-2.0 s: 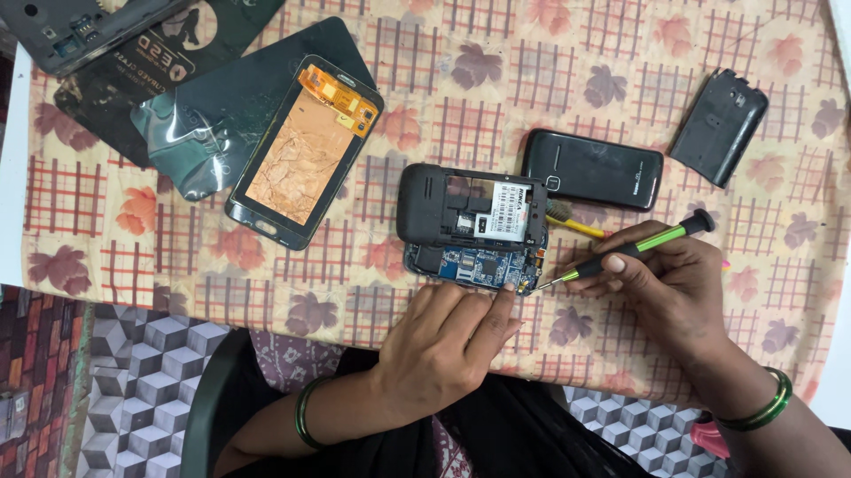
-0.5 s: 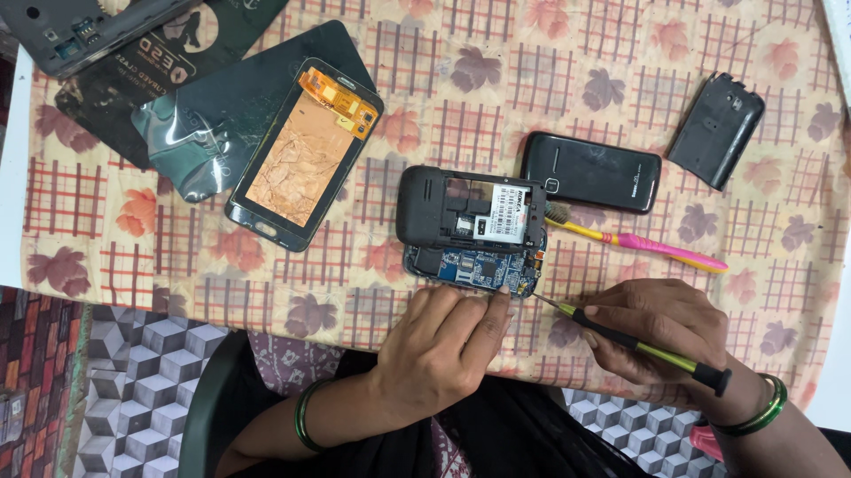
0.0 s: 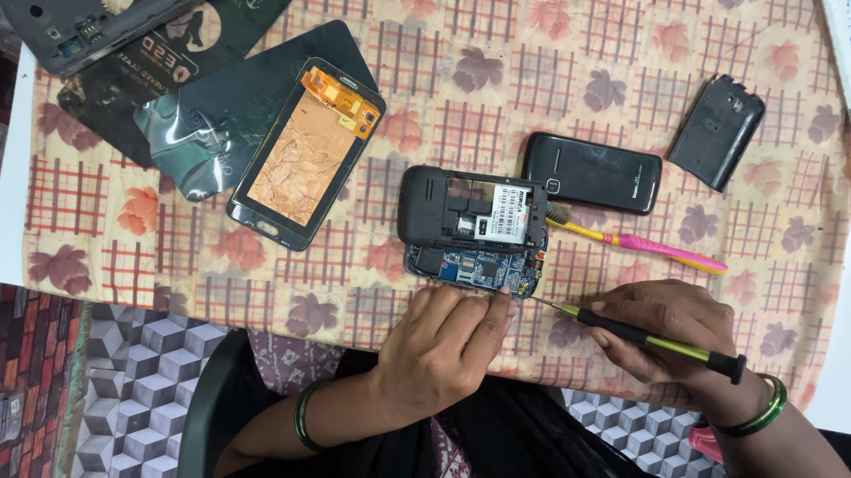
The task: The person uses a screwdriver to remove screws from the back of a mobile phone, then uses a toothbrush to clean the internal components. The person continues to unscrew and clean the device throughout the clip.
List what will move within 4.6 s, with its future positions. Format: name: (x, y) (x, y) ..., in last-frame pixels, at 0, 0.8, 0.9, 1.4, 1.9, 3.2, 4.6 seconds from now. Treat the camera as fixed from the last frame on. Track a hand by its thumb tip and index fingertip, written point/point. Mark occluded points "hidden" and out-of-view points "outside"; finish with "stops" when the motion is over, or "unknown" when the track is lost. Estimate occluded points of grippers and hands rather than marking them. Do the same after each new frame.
green and black screwdriver: (641, 337) (640, 336) (641, 336) (638, 334) (644, 324) (621, 289) (655, 271)
left hand: (494, 315)/(501, 292) (491, 316)/(503, 292) (490, 320)/(505, 293) (509, 338)/(518, 293) (501, 325)/(519, 290) (571, 359)/(578, 290) (624, 313)/(623, 278)
right hand: (592, 329)/(605, 301) (590, 327)/(603, 300) (589, 327)/(602, 300) (585, 325)/(601, 298) (595, 315)/(607, 293) (569, 296)/(573, 273) (594, 285)/(606, 262)

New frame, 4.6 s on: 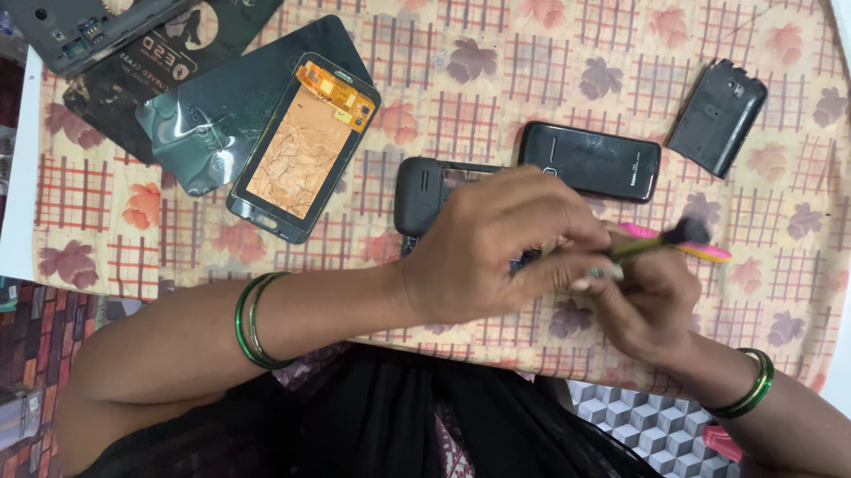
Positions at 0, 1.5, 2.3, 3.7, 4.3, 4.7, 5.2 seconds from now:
green and black screwdriver: (636, 246) (616, 229) (624, 241) stops
left hand: (602, 277)/(599, 244) (563, 215)/(561, 199) (567, 221)/(565, 209) stops
right hand: (584, 270)/(594, 246) (582, 258)/(582, 226) (583, 265)/(589, 238) stops

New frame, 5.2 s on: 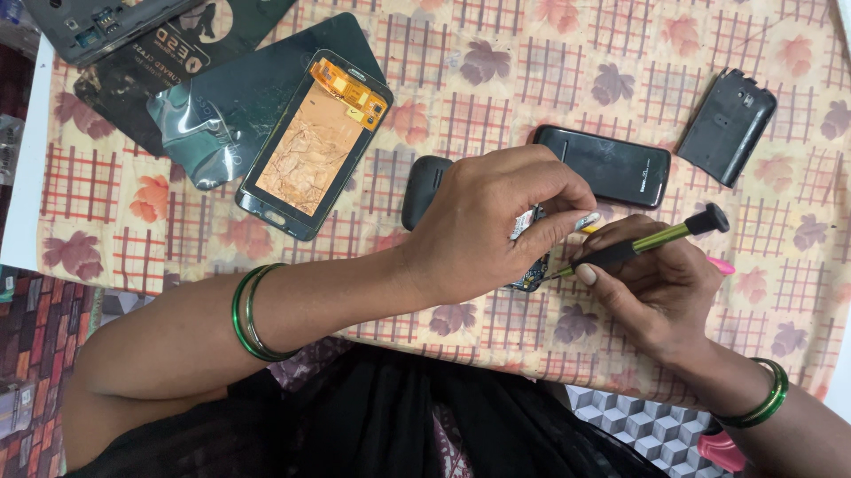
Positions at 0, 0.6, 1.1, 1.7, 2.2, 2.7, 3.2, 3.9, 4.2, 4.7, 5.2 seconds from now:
green and black screwdriver: (634, 247) (635, 247) (633, 248) (638, 253) (635, 257) (634, 278) (639, 277) (641, 277) (638, 276) (637, 271) (638, 246)
right hand: (590, 268)/(598, 244) (590, 269)/(601, 247) (588, 269)/(598, 249) (592, 270)/(608, 254) (589, 273)/(602, 258) (587, 282)/(597, 260) (592, 279)/(605, 260) (591, 279)/(604, 261) (588, 279)/(603, 260) (590, 278)/(602, 255) (596, 264)/(599, 237)

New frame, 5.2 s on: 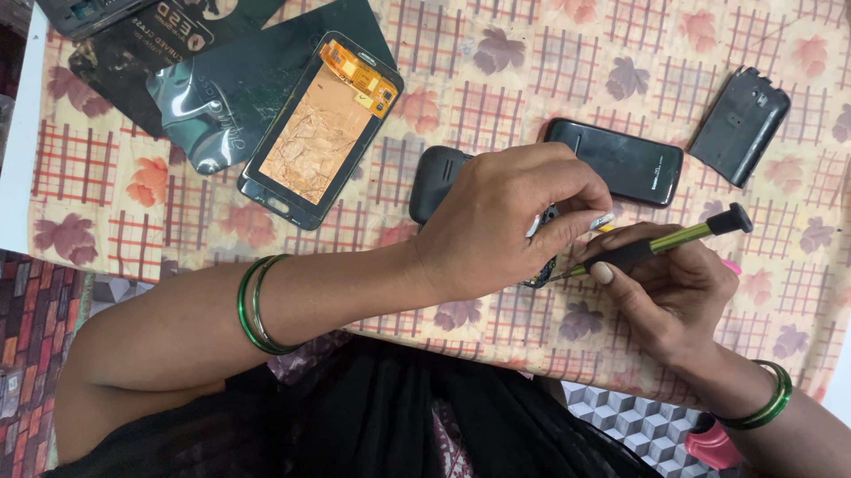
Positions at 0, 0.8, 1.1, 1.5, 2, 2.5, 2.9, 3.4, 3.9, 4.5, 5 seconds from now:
green and black screwdriver: (649, 247) (647, 259) (645, 280) (625, 309) (623, 287) (623, 289) (624, 282) (624, 278) (624, 287) (629, 282) (618, 277)
left hand: (599, 224)/(595, 209) (600, 228)/(596, 210) (624, 273)/(618, 243) (629, 336)/(638, 293) (626, 318)/(619, 281) (619, 318)/(635, 290) (611, 307)/(635, 280) (616, 314)/(640, 285) (616, 320)/(642, 291) (615, 308)/(647, 272) (613, 317)/(633, 280)
right hand: (605, 264)/(610, 236) (604, 272)/(610, 252) (596, 282)/(622, 257) (583, 298)/(607, 269) (603, 294)/(596, 276) (600, 290)/(604, 280) (601, 290)/(602, 271) (601, 287)/(602, 275) (606, 296)/(601, 281) (592, 298)/(586, 263) (600, 294)/(584, 276)

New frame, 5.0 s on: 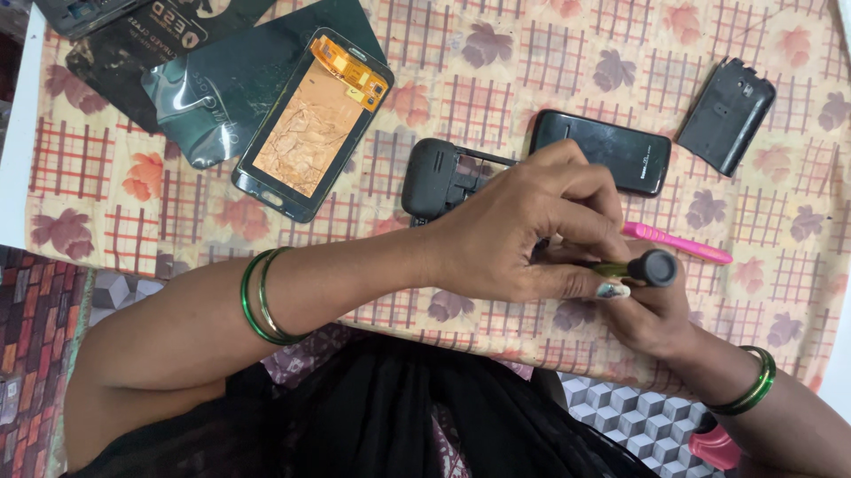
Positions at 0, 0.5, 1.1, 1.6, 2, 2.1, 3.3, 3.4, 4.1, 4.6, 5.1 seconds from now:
green and black screwdriver: (606, 268) (614, 277) (617, 281) (605, 269) (608, 269) (613, 276) (619, 284) (627, 306) (622, 275) (624, 296) (670, 209)
black phone housing frame with white label: (463, 181) (463, 181) (463, 181) (463, 181) (463, 181) (463, 181) (463, 181) (463, 181) (521, 204) (521, 221) (522, 223)
left hand: (602, 306)/(620, 269) (602, 311)/(625, 282) (602, 312)/(623, 279) (588, 297)/(612, 270) (593, 300)/(612, 272) (590, 304)/(611, 276) (603, 317)/(612, 282) (615, 316)/(614, 271) (460, 259)/(500, 153) (466, 276)/(504, 173) (464, 267)/(513, 172)
right hand: (590, 286)/(575, 269) (594, 284)/(593, 278) (584, 291)/(585, 263) (593, 278)/(582, 266) (590, 281)/(579, 264) (589, 280)/(581, 264) (586, 297)/(582, 269) (585, 301)/(581, 267) (589, 271)/(565, 252) (562, 308)/(598, 275) (624, 226)/(635, 213)

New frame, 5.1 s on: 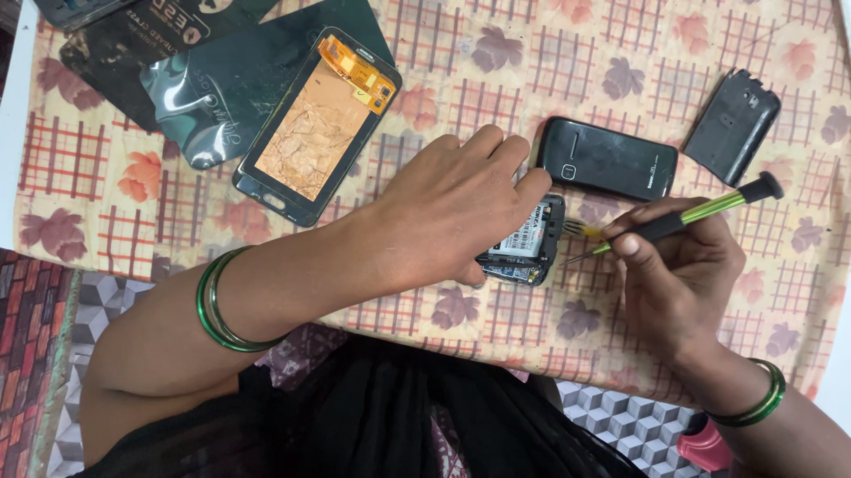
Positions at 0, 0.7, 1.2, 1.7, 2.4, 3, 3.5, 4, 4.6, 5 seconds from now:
green and black screwdriver: (675, 220) (694, 223) (688, 230) (708, 248) (674, 233) (694, 252) (725, 276) (712, 264) (675, 320) (701, 314)
black phone housing frame with white label: (527, 232) (527, 243) (526, 242) (528, 249) (512, 263) (518, 274) (529, 269) (528, 269) stops
phone body with blue circuit board: (512, 271) (512, 271) (511, 273) (512, 275) (505, 289) (508, 293) (516, 295) stops
pink and yellow toothbrush: (593, 234) (593, 234) (593, 234) (593, 234) (591, 240) (611, 226) (639, 231) stops
left hand: (467, 275)/(518, 181) (464, 269)/(529, 186) (475, 272)/(529, 188) (469, 270)/(512, 213) (454, 287)/(515, 216) (467, 285)/(517, 228) (467, 299)/(535, 216) (466, 277)/(533, 226) (462, 280)/(526, 224) (461, 284)/(521, 219)
right hand: (628, 237)/(640, 224) (660, 223)/(661, 218) (653, 230)/(653, 228) (678, 239)/(671, 236) (638, 224)/(641, 226) (653, 237)/(659, 231) (695, 256)/(686, 254) (689, 247)/(678, 248) (628, 301)/(644, 285) (653, 297)/(660, 288)

